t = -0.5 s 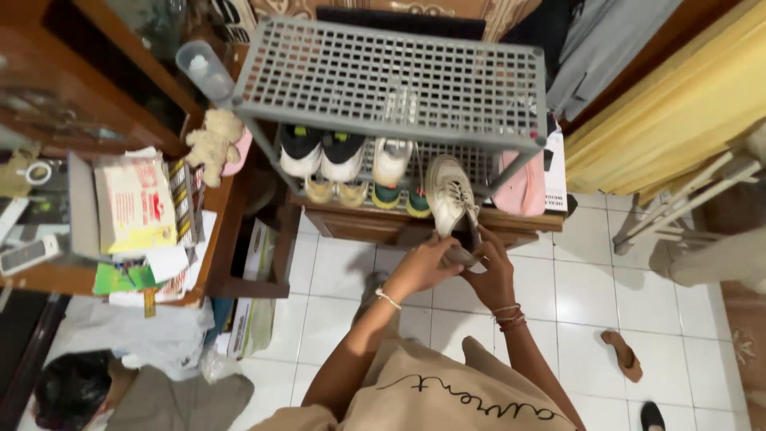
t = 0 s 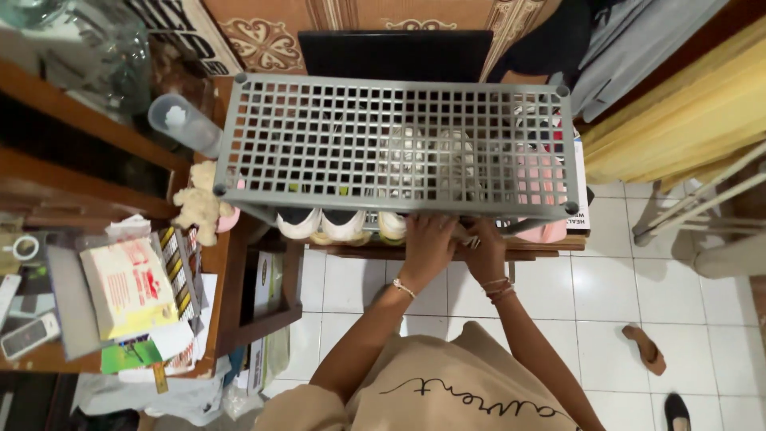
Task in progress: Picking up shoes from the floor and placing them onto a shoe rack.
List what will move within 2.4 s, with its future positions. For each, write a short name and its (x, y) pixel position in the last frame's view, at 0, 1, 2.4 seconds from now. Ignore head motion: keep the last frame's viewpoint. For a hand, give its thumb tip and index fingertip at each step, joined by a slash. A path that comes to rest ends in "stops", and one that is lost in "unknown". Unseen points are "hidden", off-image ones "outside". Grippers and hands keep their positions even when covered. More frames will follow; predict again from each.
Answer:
white sneaker: (458, 182) (446, 173) hidden
left hand: (452, 243)/(455, 223) (434, 236)/(431, 220) outside
right hand: (454, 242)/(468, 232) (444, 238)/(453, 221) outside

